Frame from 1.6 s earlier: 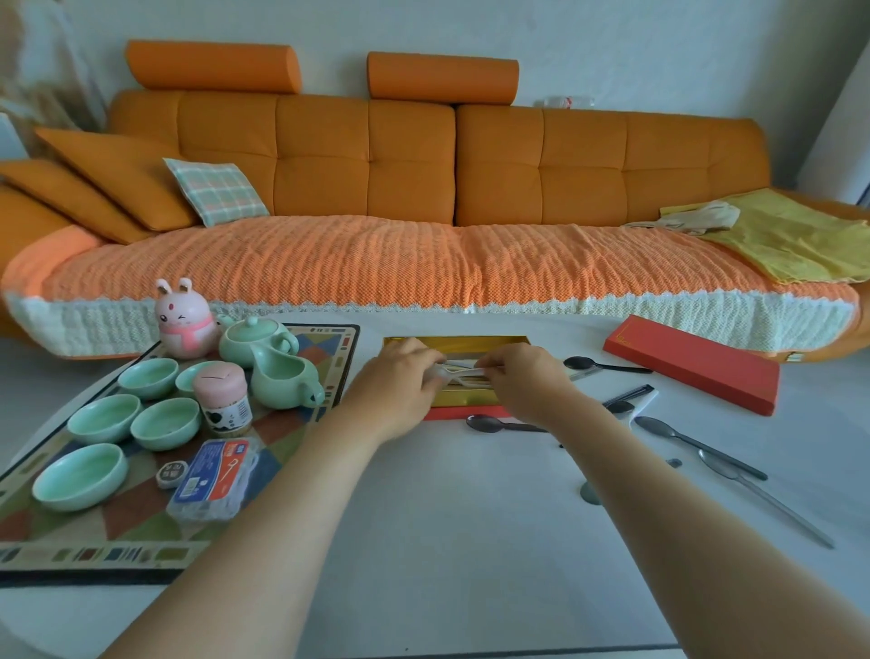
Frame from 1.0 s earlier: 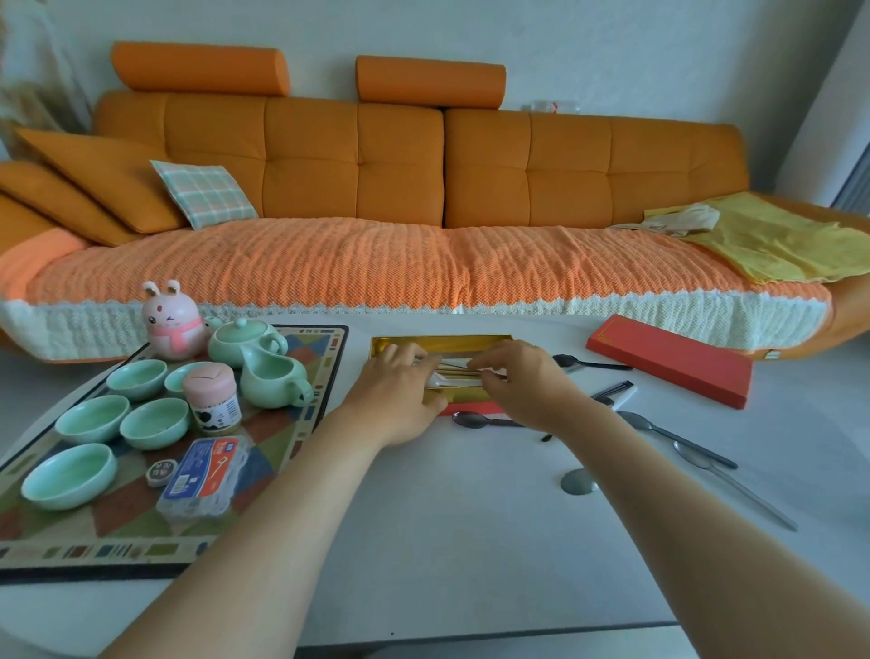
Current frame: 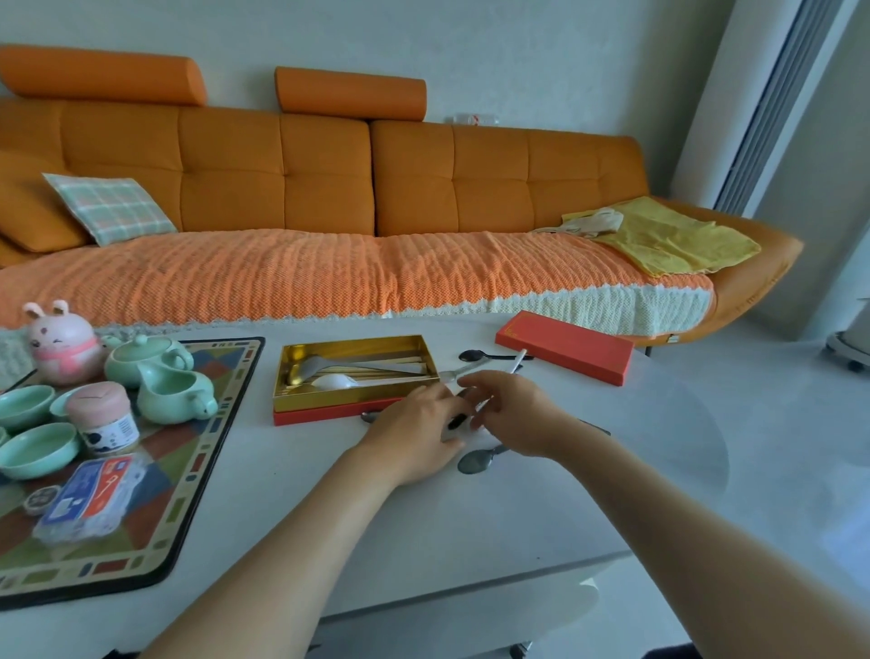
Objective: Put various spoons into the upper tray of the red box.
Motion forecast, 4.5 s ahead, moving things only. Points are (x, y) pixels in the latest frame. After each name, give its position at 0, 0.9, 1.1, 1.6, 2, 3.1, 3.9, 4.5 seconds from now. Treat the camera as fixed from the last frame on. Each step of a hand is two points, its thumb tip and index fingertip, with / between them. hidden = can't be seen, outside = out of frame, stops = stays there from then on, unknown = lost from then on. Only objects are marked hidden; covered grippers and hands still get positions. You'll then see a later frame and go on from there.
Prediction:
white plastic spoon: (508, 372) (436, 363) (394, 355) (366, 379) (372, 380) hidden hidden hidden
dark metal oval spoon: (370, 417) (370, 417) (370, 417) (370, 417) (370, 417) (371, 393) (364, 366) hidden
left hand: (470, 427)/(481, 398) (407, 344)/(413, 348) (358, 338)/(366, 342) (350, 380)/(352, 365) (361, 387)/(361, 358) (365, 389)/(380, 385) (367, 374)/(366, 366) (404, 382)/(405, 371)
right hand: (497, 410)/(458, 386) (471, 370)/(453, 362) (443, 353)/(423, 347) (403, 360)/(380, 362) (403, 370)/(380, 374) (406, 391)/(387, 393) (392, 354)/(376, 361) (440, 367)/(418, 381)

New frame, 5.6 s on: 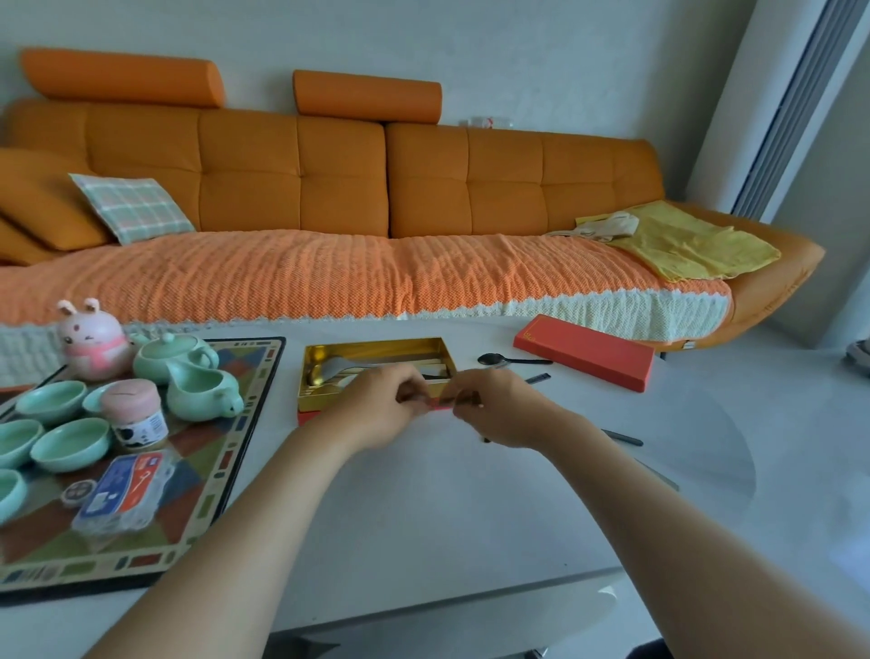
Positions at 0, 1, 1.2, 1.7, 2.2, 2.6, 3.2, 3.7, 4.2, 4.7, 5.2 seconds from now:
grey round-bowled spoon: (438, 399) (395, 373) (396, 373) hidden hidden hidden hidden hidden hidden hidden hidden
long dark grey spoon: (621, 438) (621, 438) (621, 438) (621, 438) (621, 438) (480, 428) (402, 356) (396, 371) (398, 371) hidden hidden
left hand: (432, 399)/(431, 394) (383, 372)/(379, 375) (388, 372)/(385, 362) (463, 390)/(468, 377) (513, 426)/(521, 400) (484, 432)/(479, 419) (364, 350)/(377, 347) (377, 369)/(378, 362) (386, 370)/(383, 355) (480, 395)/(486, 389) (534, 439)/(542, 413)
right hand: (456, 402)/(442, 403) (418, 360)/(396, 366) (416, 369)/(394, 380) (522, 393)/(497, 382) (542, 427)/(515, 417) (491, 435)/(475, 419) (447, 347)/(422, 347) (433, 354)/(409, 353) (425, 364)/(401, 368) (538, 416)/(507, 405) (550, 444)/(543, 419)

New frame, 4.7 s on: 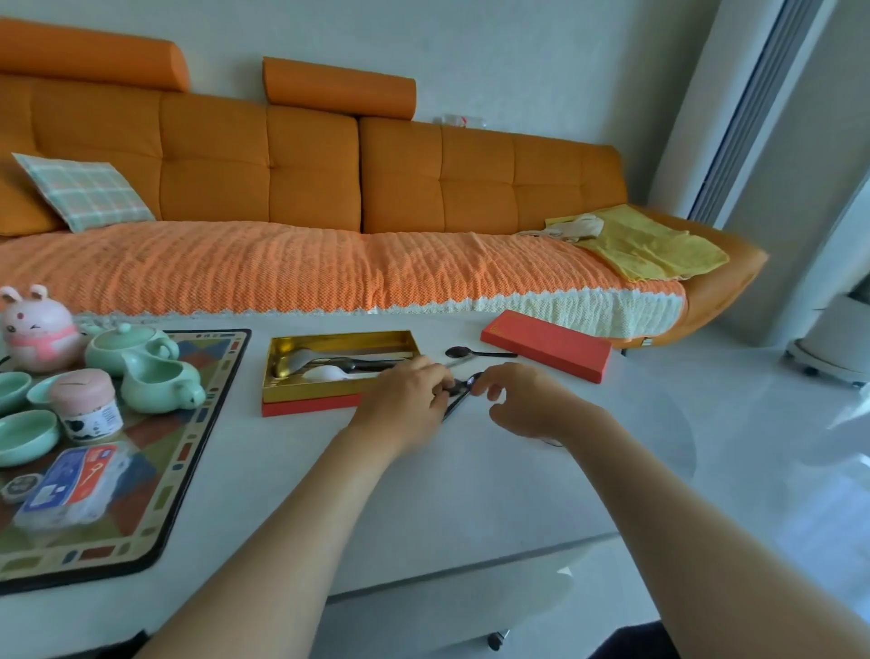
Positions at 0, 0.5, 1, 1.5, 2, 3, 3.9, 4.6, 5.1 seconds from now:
long silver spoon: (546, 435) (546, 435) (455, 418) (360, 347) (350, 353) hidden hidden hidden hidden
small silver utensil: (459, 361) (459, 361) (459, 361) hidden hidden (429, 367) (358, 331) (354, 355) hidden
left hand: (445, 385)/(451, 379) (496, 427)/(505, 402) (437, 407)/(441, 414) (334, 341)/(342, 341) (345, 356)/(347, 355) (436, 372)/(435, 353) (342, 325)/(350, 317) (331, 354)/(336, 353) (370, 349)/(370, 339)
right hand: (501, 405)/(472, 395) (511, 432)/(505, 409) (457, 422)/(440, 413) (405, 344)/(383, 346) (401, 347)/(371, 356) (430, 368)/(429, 364) (374, 333)/(362, 311) (389, 344)/(363, 352) (416, 343)/(385, 343)

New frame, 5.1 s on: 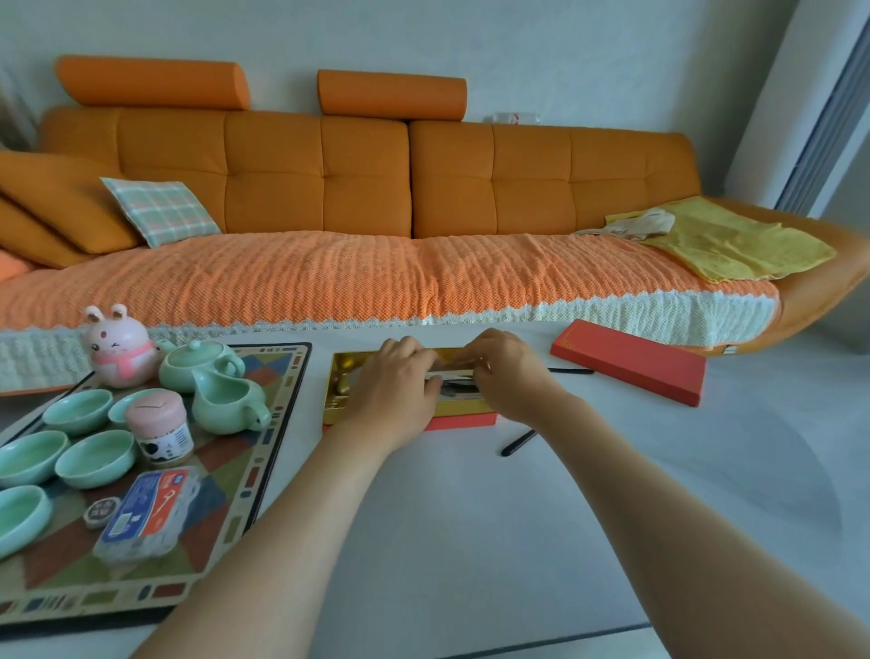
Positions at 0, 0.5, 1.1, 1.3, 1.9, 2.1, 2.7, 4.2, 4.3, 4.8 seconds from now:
black oval spoon: (519, 442) (525, 430) (484, 342) (477, 336) (424, 352) (425, 373) hidden hidden hidden hidden
black round-bowled spoon: (566, 399) (566, 399) (566, 399) (566, 399) (566, 399) (566, 399) hidden (398, 347) (390, 354) (401, 371)
left hand: (439, 370)/(438, 357) (531, 438)/(528, 418) (461, 358)/(471, 373) (457, 354)/(468, 378) (377, 347)/(377, 322) (402, 374)/(400, 351) (462, 374)/(461, 353) (379, 341)/(380, 326) (377, 353)/(375, 333) (409, 379)/(397, 354)
right hand: (488, 362)/(454, 362) (543, 428)/(519, 423) (508, 363)/(531, 306) (475, 354)/(460, 357) (457, 358)/(451, 371) (451, 362)/(437, 374) (527, 358)/(501, 350) (449, 358)/(416, 352) (444, 356)/(410, 354) (434, 377)/(407, 381)

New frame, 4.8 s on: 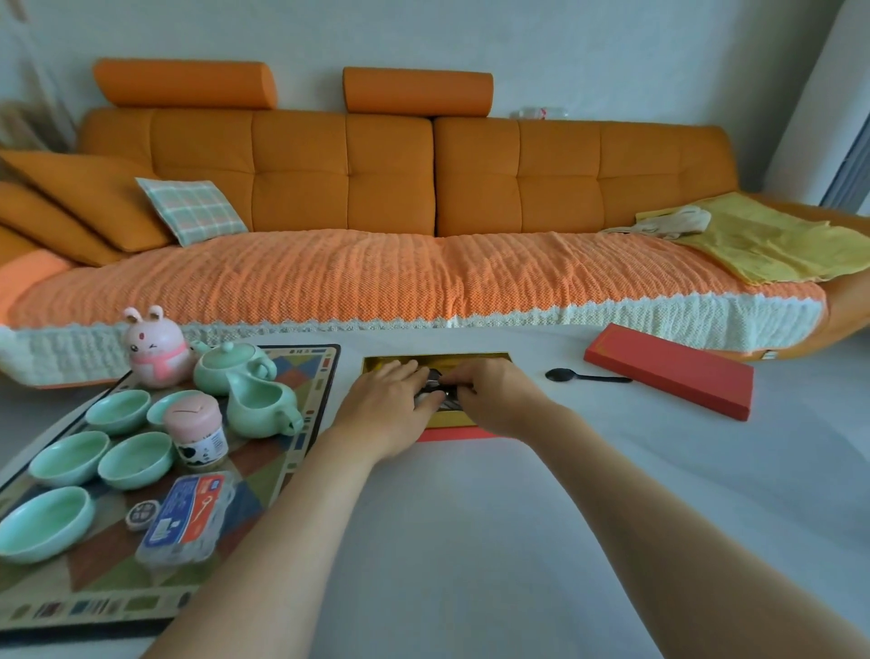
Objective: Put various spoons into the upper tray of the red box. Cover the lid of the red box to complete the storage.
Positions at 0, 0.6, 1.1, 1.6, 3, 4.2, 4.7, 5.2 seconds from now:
small black teaspoon: (585, 376) (585, 376) (602, 400) (566, 362) hidden hidden hidden hidden
red box lid: (670, 368) (670, 368) (670, 368) (670, 368) (670, 368) (606, 333) (444, 361) (438, 379)
left hand: (440, 387)/(427, 360) (536, 366)/(533, 342) (575, 398)/(579, 381) (539, 348)/(545, 342) (511, 372)/(507, 348) (575, 329)/(564, 303) (390, 388)/(384, 355) (385, 406)/(377, 377)
right hand: (465, 385)/(437, 388) (590, 393)/(572, 368) (600, 397)/(589, 398) (586, 361)/(563, 361) (562, 367)/(542, 351) (662, 374)/(651, 343) (508, 388)/(485, 362) (508, 413)/(479, 388)

